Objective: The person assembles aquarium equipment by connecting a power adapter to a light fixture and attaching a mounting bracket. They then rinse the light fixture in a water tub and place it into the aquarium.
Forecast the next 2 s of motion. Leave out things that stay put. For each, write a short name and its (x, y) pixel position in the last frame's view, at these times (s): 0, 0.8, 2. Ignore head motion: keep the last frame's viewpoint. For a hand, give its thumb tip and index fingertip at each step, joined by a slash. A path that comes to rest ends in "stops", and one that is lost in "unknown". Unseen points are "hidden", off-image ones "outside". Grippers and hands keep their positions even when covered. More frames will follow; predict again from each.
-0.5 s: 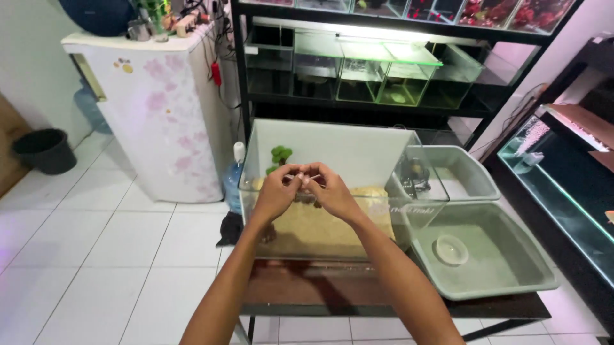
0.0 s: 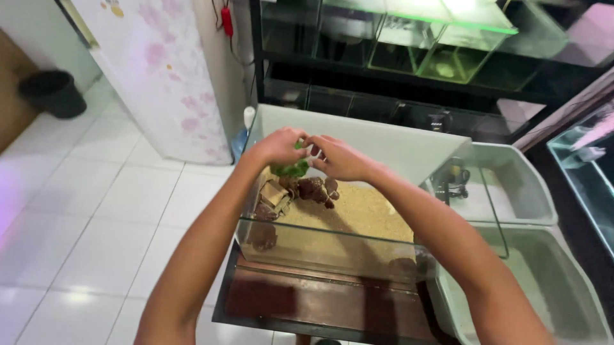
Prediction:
left hand: (311, 154)/(307, 151) (295, 156)/(284, 147) (307, 125)/(296, 144)
right hand: (308, 164)/(304, 148) (282, 189)/(286, 186) (291, 185)/(285, 177)

